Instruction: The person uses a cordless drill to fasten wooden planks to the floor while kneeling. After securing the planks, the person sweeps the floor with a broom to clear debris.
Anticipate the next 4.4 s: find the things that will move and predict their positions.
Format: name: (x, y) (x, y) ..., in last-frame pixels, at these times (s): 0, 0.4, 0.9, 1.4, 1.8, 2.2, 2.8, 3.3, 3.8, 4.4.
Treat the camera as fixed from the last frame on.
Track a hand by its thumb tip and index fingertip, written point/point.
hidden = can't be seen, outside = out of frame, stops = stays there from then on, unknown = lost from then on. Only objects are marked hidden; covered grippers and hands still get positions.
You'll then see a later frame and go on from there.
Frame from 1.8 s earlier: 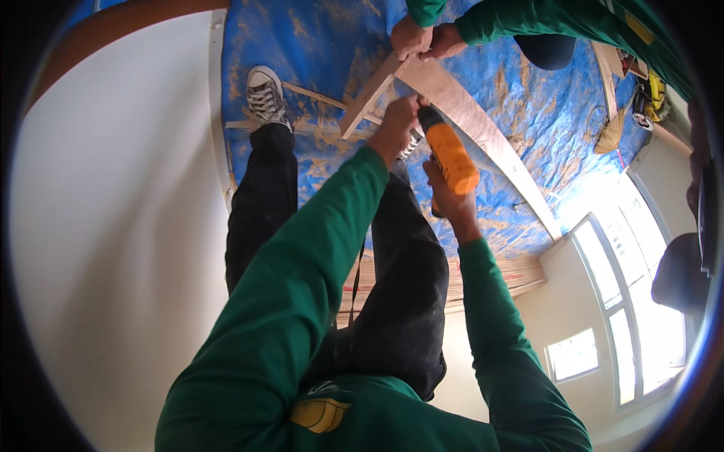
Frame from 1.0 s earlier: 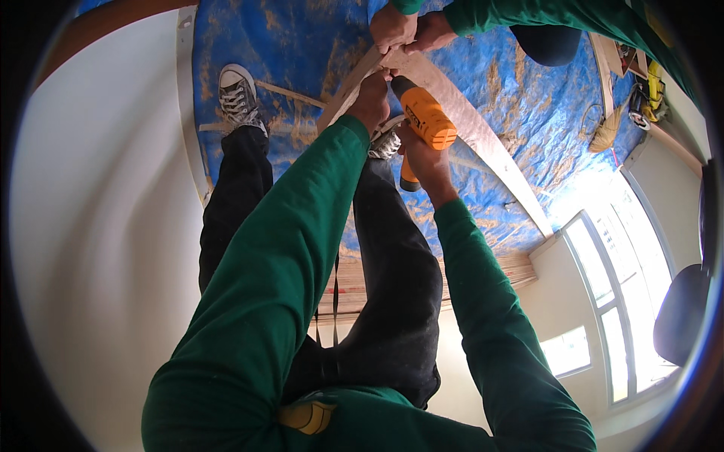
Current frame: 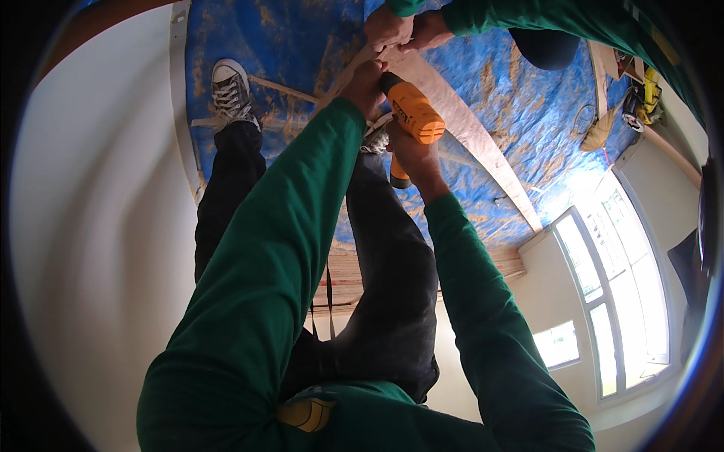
orange cordless drill: (413, 112) (426, 129) (422, 121) (421, 120) (416, 118) (417, 115) (420, 110) (412, 111) (420, 108) (419, 108)
left hand: (379, 67)/(379, 67) (375, 64)/(382, 66) (382, 61)/(386, 62) (383, 56)/(384, 53) (385, 57)/(387, 57) (384, 60)/(387, 64) (382, 60)/(385, 64) (381, 57)/(385, 63) (385, 72)/(369, 53) (382, 71)/(366, 51)
right hand: (390, 125)/(392, 117) (396, 138)/(398, 130) (393, 128)/(394, 123) (391, 127)/(393, 122) (394, 126)/(394, 120) (392, 126)/(392, 121) (391, 123)/(394, 113) (388, 121)/(390, 113) (394, 120)/(397, 112) (396, 120)/(398, 112)

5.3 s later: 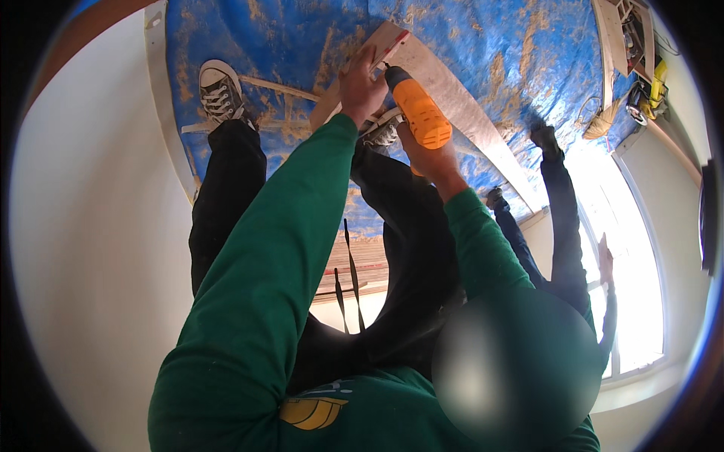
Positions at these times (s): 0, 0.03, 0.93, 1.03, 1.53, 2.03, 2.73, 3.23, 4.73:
orange cordless drill: (421, 113) (421, 113) (436, 120) (449, 163) (394, 320) (274, 335) (262, 320) (261, 299) (341, 316)
left hand: (388, 68)/(371, 43) (388, 69)/(371, 44) (362, 85)/(337, 52) (310, 93)/(285, 65) (134, 215)/(123, 184) (355, 258)/(355, 216) (273, 251)/(269, 249) (256, 225)/(254, 224) (473, 288)/(471, 278)
right hand: (400, 126)/(405, 114) (399, 126)/(405, 114) (419, 136)/(424, 125) (428, 181)/(432, 173) (377, 322)/(378, 318) (265, 339)/(263, 333) (278, 324)/(275, 315) (281, 311)/(280, 300) (336, 318)/(335, 313)

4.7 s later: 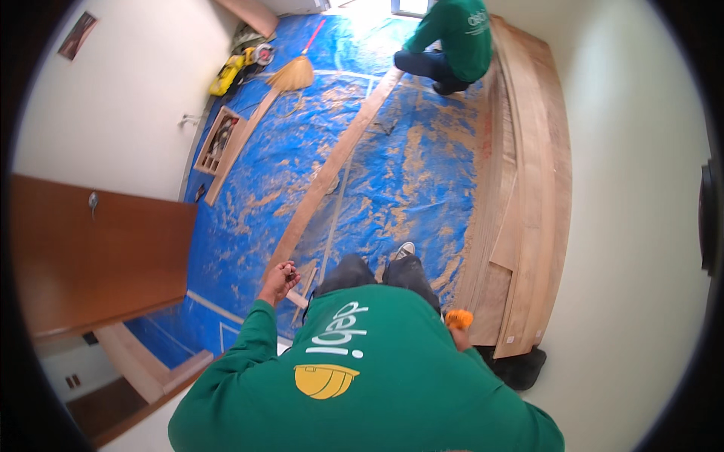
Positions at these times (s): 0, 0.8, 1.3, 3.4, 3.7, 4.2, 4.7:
orange cordless drill: (458, 321) (472, 190) (457, 148) outside outside outside outside
small dark screw: (290, 271) hidden hidden outside outside outside outside
left hand: (289, 265)/(291, 263) (318, 226)/(322, 227) (299, 151)/(300, 154) outside outside outside outside
right hand: (446, 328)/(446, 326) (459, 205)/(459, 207) (448, 158)/(447, 159) outside outside outside outside

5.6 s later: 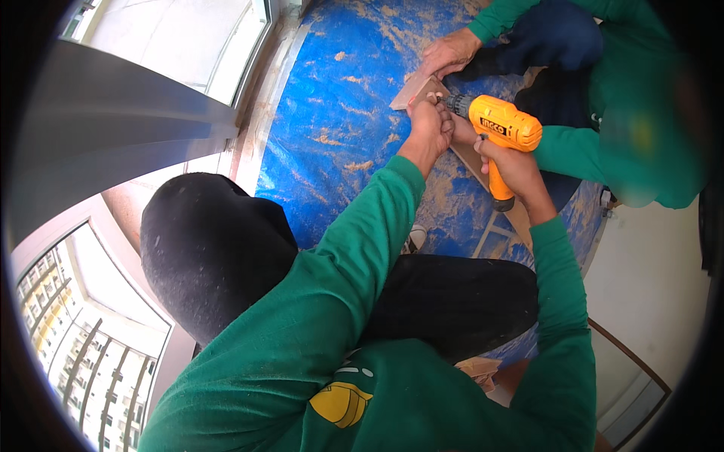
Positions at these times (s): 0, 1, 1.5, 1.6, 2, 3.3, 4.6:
orange cordless drill: (501, 123) (491, 108) (489, 110) (490, 110) (491, 107) (480, 112) (471, 122)
left hand: (432, 92)/(438, 94) (420, 96)/(427, 94) (422, 96)/(428, 95) (422, 96)/(428, 94) (422, 97)/(429, 95) (442, 91)/(408, 86) (438, 101)/(431, 89)
right hand: (477, 145)/(477, 145) (472, 135)/(472, 134) (471, 135)/(471, 135) (472, 135)/(472, 134) (469, 134)/(469, 134) (454, 127)/(455, 119) (461, 137)/(457, 119)

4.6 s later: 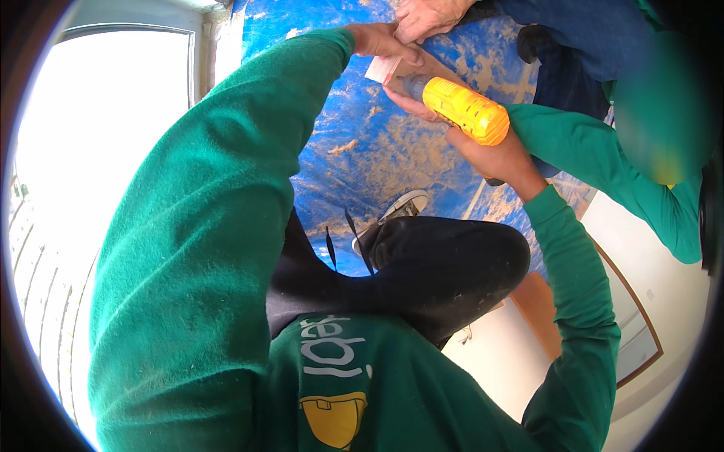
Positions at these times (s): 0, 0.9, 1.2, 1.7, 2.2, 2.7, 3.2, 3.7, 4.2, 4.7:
orange cordless drill: (464, 110) (482, 121) (525, 121) (528, 133) (520, 126) (513, 105) (507, 94) (501, 76) (498, 74) (493, 67)
small dark screw: hidden hidden hidden (421, 38) (424, 37) (433, 50) (428, 46) (420, 39) stops
left hand: (424, 66)/(415, 40) (391, 27)/(374, 15) (406, 10)/(421, 9) (406, 32)/(413, 31) (413, 29)/(419, 26) (428, 49)/(428, 39) (421, 44)/(423, 36) (412, 36)/(417, 33) (411, 36)/(418, 33) (412, 41)/(423, 42)
right hand: (450, 132)/(447, 105) (469, 144)/(478, 112) (495, 141)/(498, 115) (488, 153)/(488, 136) (484, 149)/(483, 133) (483, 127)/(481, 116) (477, 118)/(475, 109) (476, 110)/(475, 102) (476, 109)/(475, 105) (473, 103)/(472, 96)

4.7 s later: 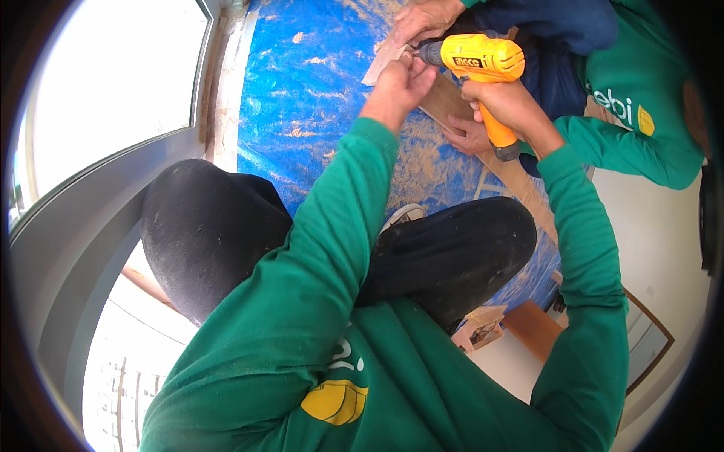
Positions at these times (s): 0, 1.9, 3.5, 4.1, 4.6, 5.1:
orange cordless drill: (481, 59) (459, 72) outside (381, 448) (421, 424) (464, 391)
left hand: (406, 53)/(416, 53) (408, 79)/(383, 59) (422, 371)/(397, 350) unknown
right hand: (466, 92)/(465, 89) (454, 90)/(451, 75) outside outside outside (449, 409)/(436, 408)

